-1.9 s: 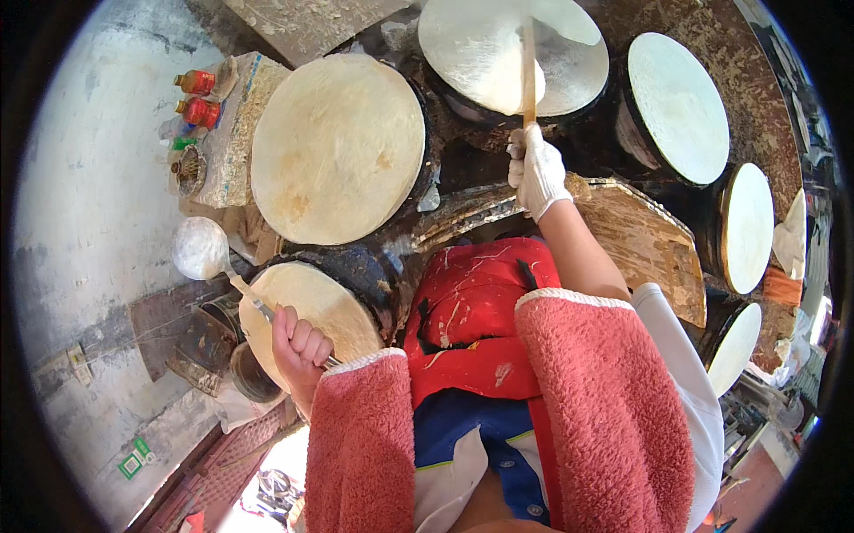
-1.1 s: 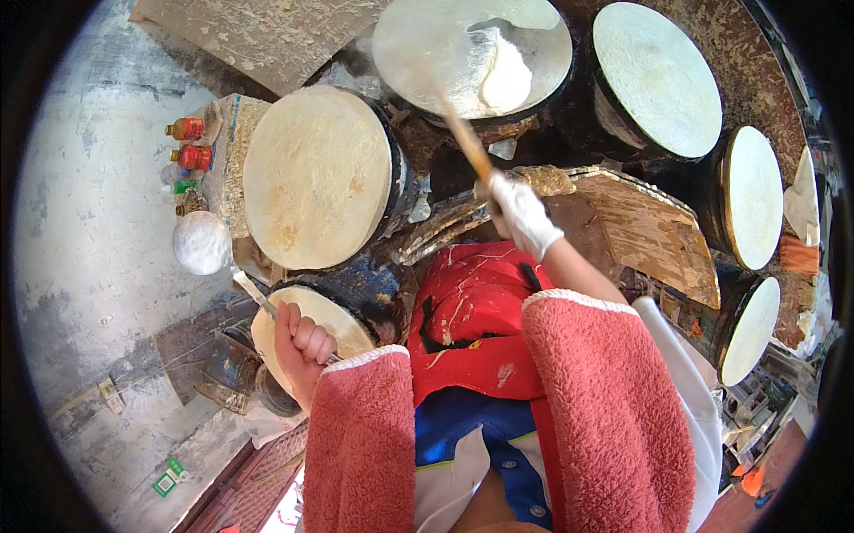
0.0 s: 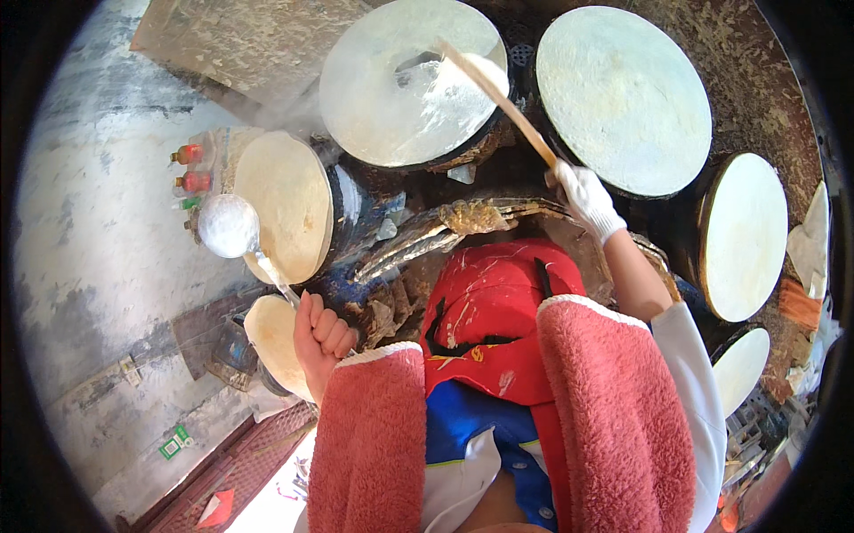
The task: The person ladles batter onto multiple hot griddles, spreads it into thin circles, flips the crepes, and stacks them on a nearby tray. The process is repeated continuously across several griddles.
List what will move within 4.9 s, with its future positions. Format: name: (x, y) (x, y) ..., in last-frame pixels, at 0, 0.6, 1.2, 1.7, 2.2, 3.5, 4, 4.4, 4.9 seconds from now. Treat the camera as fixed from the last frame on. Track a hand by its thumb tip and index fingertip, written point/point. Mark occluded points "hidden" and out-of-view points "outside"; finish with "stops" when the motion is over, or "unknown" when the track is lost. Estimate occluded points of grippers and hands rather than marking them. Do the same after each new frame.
metal ladle: (267, 266) (286, 213) (354, 142) (343, 125) (319, 130) (286, 372) (234, 338) (422, 315) (621, 400)
long wooden spreader stick: (499, 103) (466, 95) (436, 88) (458, 112) (457, 51) (291, 260) outside (781, 359) outside
large round golden crepe: (283, 207) (283, 207) (283, 207) (283, 207) (283, 207) (283, 207) (317, 71) (735, 310) (668, 493)
left hand: (304, 293)/(308, 325) (316, 240)/(316, 270) (360, 167)/(355, 187) (361, 139)/(358, 154) (327, 156)/(326, 178) (302, 400)/(306, 412) (258, 381)/(268, 397) (385, 344)/(377, 364) (585, 412)/(571, 430)
right hand: (552, 162)/(550, 187) (504, 160)/(508, 175) (485, 144)/(495, 156) (483, 162)/(496, 179) (494, 125)/(502, 141) (316, 215)/(316, 210) (407, 19)/(421, 29) (761, 346)/(753, 345) (624, 528)/(620, 526)

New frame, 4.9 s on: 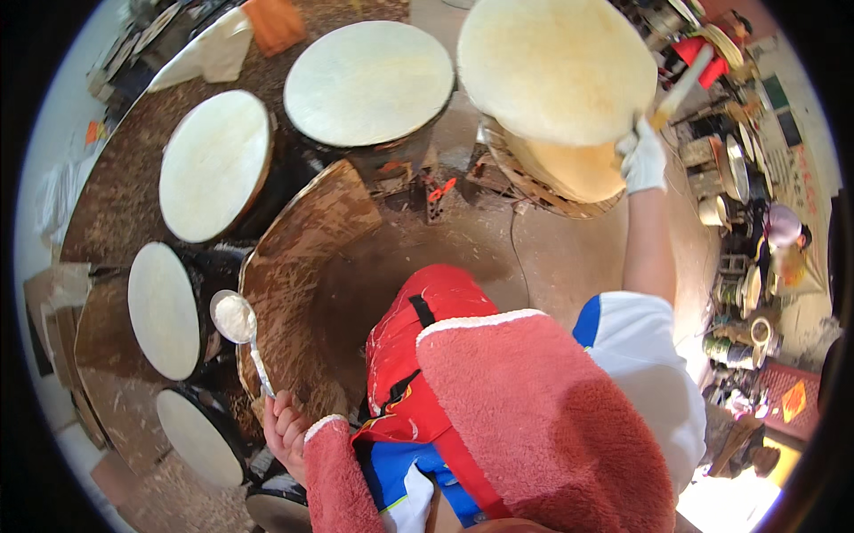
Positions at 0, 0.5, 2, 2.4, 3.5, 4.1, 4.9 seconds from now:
metal ladle: (256, 357) (259, 334) (508, 453) (566, 526) (464, 527) (280, 529) outside
long wooden spreader stick: (683, 84) (653, 160) (489, 466) (533, 520) (346, 502) (259, 506) (257, 499)
large round golden crepe: (556, 67) (570, 126) hidden hidden hidden hidden hidden
left hand: (266, 398)/(273, 416) (265, 378)/(271, 398) (504, 451)/(512, 446) (563, 518)/(570, 511) (475, 518)/(488, 516) (275, 518)/(287, 523) outside
right hand: (637, 115)/(635, 126) (610, 190)/(610, 198) (467, 465)/(455, 462) (495, 513)/(488, 507) (349, 457)/(345, 459) (287, 491)/(282, 485) (288, 496)/(282, 486)

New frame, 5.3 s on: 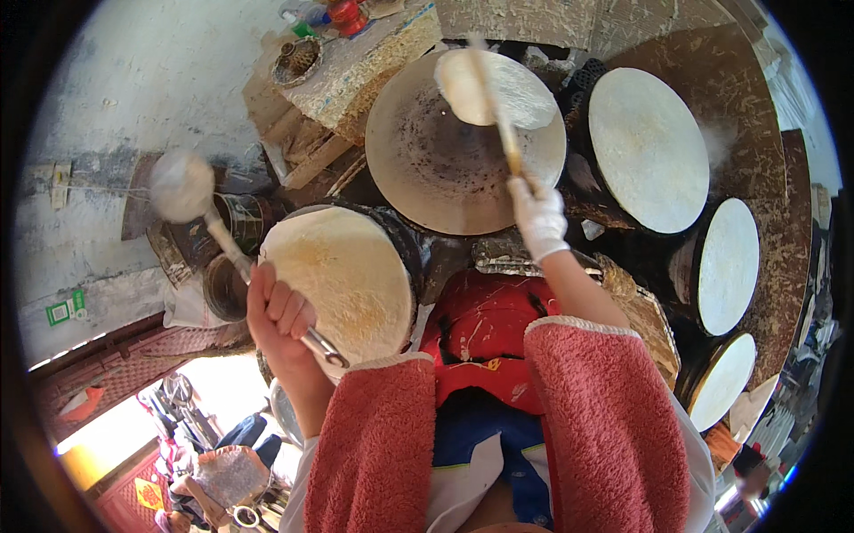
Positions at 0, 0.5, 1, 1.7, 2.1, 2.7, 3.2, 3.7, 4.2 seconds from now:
metal ladle: (223, 237) (254, 296) (282, 338) (328, 409) (305, 382) (277, 429) (272, 424) (272, 406) (300, 388)
long wooden spreader stick: (498, 109) (462, 108) (443, 137) (450, 105) (470, 210) (413, 176) (416, 204) (422, 216) (491, 213)
left hand: (253, 267)/(262, 295) (286, 320)/(300, 345) (314, 356)/(334, 379) (366, 421)/(389, 442) (341, 398)/(358, 420) (306, 440)/(320, 459) (301, 437)/(313, 456) (302, 423)/(312, 443) (331, 408)/(344, 432)
right hand: (515, 182)/(521, 172) (517, 165)/(519, 151) (523, 160)/(516, 150) (509, 127)/(505, 117) (566, 242)/(558, 231) (432, 244)/(426, 249) (438, 250)/(437, 266) (471, 267)/(461, 281) (529, 261)/(518, 277)

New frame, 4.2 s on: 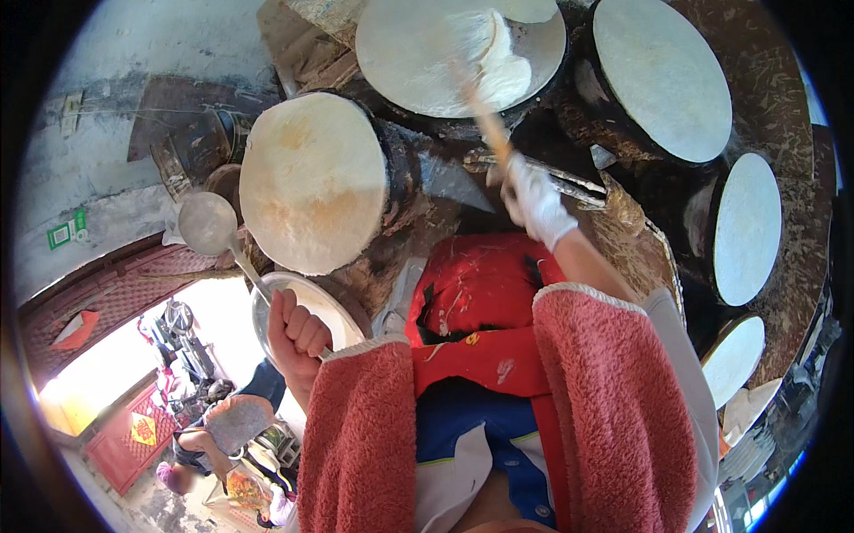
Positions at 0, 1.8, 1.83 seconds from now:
metal ladle: (244, 264) (434, 79) (431, 80)
long wooden spreader stick: (478, 107) (488, 57) (500, 64)
left hand: (274, 291)/(282, 320) (451, 100)/(450, 117) (449, 100)/(447, 118)
right hand: (517, 161)/(505, 181) (544, 118)/(546, 136) (546, 121)/(548, 139)

